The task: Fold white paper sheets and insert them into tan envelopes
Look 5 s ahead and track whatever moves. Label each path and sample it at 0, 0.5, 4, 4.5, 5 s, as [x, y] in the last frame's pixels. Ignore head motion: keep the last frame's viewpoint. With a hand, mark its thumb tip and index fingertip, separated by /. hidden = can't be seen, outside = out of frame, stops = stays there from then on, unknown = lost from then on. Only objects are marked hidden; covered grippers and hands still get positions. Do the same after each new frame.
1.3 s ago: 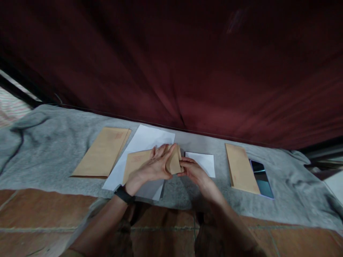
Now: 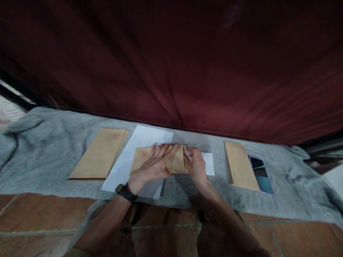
tan envelope: [159, 160] [159, 160] [179, 162] [181, 161] [166, 148]
left hand: [169, 172]/[175, 146] [169, 171]/[177, 147] [165, 145]/[169, 133] [170, 149]/[178, 141] [155, 136]/[161, 132]
right hand: [186, 158]/[185, 153] [182, 161]/[179, 161] unknown

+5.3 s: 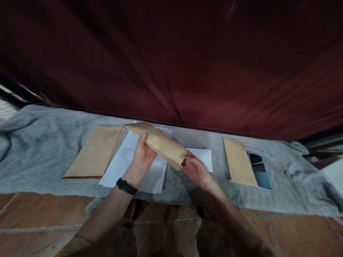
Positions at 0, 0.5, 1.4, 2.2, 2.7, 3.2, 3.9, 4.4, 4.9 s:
tan envelope: [158, 143] [170, 138] [161, 158] [160, 160] [160, 162] [159, 161] [158, 156] stops
left hand: [145, 133]/[150, 128] [123, 132]/[115, 108] [167, 167]/[179, 145] [171, 168]/[181, 150] [172, 165]/[180, 151] [169, 169]/[180, 149] [165, 167]/[175, 141] [164, 169]/[175, 144] [164, 170]/[174, 144]
right hand: [183, 158]/[178, 153] [189, 151]/[186, 147] [177, 166]/[175, 167] [178, 166]/[175, 163] [178, 166]/[176, 158] [180, 161]/[178, 155] [201, 153]/[200, 148] [200, 160]/[210, 150] [206, 158]/[208, 158]

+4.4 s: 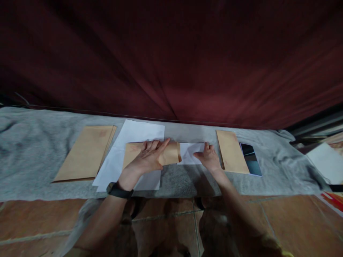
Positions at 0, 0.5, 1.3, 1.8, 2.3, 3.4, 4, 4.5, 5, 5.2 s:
folded white paper: [191, 153] [192, 154] [198, 146] [197, 147] [194, 151] [190, 153] [189, 153] stops
right hand: [195, 154]/[205, 144] [201, 152]/[202, 152] [210, 143]/[209, 145] [208, 143]/[208, 146] [205, 146]/[205, 149] [201, 150]/[201, 153] [200, 152]/[202, 155] [200, 152]/[198, 153] stops

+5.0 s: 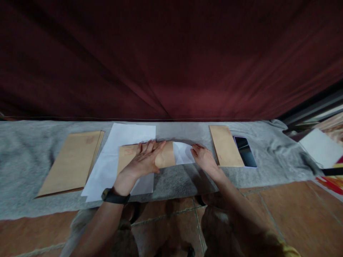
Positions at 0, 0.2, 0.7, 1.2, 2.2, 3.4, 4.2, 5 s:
tan envelope: [146, 156] [147, 157] [150, 158] [151, 158] [153, 161] [154, 158] stops
left hand: [156, 170]/[164, 142] [158, 170]/[164, 142] [161, 171]/[167, 144] [165, 172]/[169, 146] [172, 174]/[177, 147] [169, 171]/[175, 145] [168, 169]/[174, 144] [168, 168]/[173, 142]
right hand: [193, 151]/[191, 150] [193, 151]/[191, 151] [193, 151]/[192, 153] [192, 151]/[191, 153] [191, 152]/[192, 156] [183, 157]/[180, 157] [181, 155]/[177, 151] [181, 152]/[184, 145]

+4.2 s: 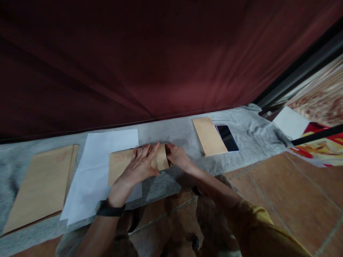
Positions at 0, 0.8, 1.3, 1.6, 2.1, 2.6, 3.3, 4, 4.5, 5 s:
tan envelope: [139, 163] [140, 161] [141, 161] [141, 160] [144, 156] [152, 139] [153, 135] [157, 137] stops
left hand: [157, 170]/[158, 144] [156, 169]/[157, 142] [156, 169]/[159, 143] [157, 170]/[160, 144] [156, 169]/[158, 143] [147, 147]/[133, 133] [167, 158]/[162, 152] [160, 160]/[156, 155] [160, 156]/[157, 153] [159, 159]/[155, 155]
right hand: [167, 154]/[164, 151] [168, 151]/[169, 144] unknown

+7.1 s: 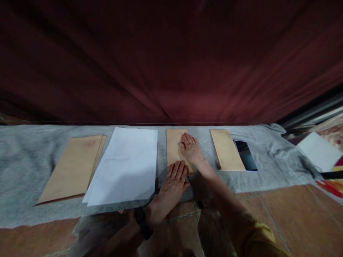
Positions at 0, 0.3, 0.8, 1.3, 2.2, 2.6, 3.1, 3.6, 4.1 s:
left hand: [188, 183]/[187, 168] [189, 183]/[187, 168] [179, 178]/[189, 170] [175, 173]/[180, 167] [177, 177]/[184, 172] [190, 190]/[191, 175] [190, 191]/[189, 176] [180, 188]/[182, 173] [182, 189]/[179, 172]
right hand: [181, 144]/[183, 136] [183, 150]/[184, 141] [188, 163]/[182, 158] [189, 174]/[184, 169] [191, 169]/[188, 169] [190, 168]/[188, 169] [188, 171]/[182, 168] [180, 188]/[176, 172] [182, 189]/[181, 172]

